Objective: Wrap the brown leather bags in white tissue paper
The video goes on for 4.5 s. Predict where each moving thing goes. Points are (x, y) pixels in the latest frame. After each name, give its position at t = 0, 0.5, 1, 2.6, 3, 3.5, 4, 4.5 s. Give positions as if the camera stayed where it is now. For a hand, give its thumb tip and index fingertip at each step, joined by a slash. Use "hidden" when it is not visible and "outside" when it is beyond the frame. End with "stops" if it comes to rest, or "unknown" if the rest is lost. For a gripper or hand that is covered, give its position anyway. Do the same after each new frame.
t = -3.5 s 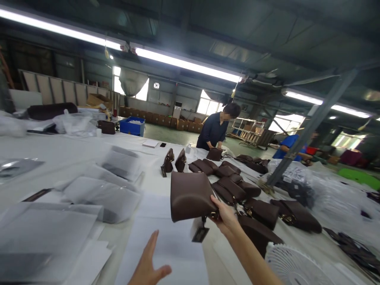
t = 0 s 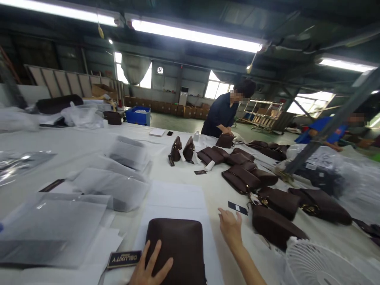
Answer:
white tissue paper sheet: (176, 226) (175, 217) (175, 215) (168, 265) outside outside outside outside
right hand: (223, 215)/(218, 209) (186, 193)/(182, 188) (186, 191)/(184, 191) outside/(176, 275) outside/(177, 273) outside outside outside

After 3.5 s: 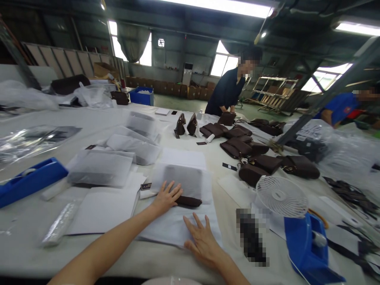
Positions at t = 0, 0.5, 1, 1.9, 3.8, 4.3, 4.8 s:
white tissue paper sheet: (180, 202) (179, 202) (179, 201) (180, 183) (185, 211) stops
left hand: (177, 204)/(183, 190) (177, 204)/(183, 190) (177, 204)/(183, 190) (169, 180)/(170, 181) unknown
right hand: (184, 242)/(183, 218) (189, 237)/(183, 231) (186, 228)/(183, 227) (193, 174)/(193, 177) (261, 218)/(258, 220) unknown

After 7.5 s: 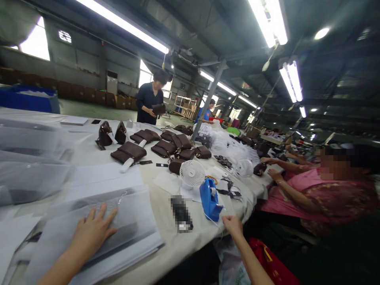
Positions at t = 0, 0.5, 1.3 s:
left hand: (108, 225)/(115, 210) (115, 222)/(117, 203) (113, 223)/(114, 198)

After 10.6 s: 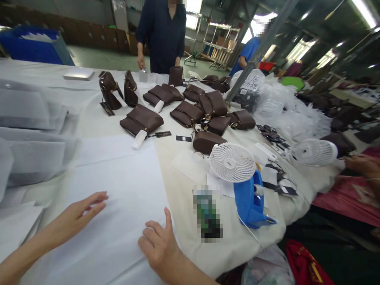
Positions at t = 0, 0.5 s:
left hand: (104, 206)/(108, 196) (118, 201)/(120, 183)
right hand: (145, 238)/(144, 244) (144, 260)/(146, 264)

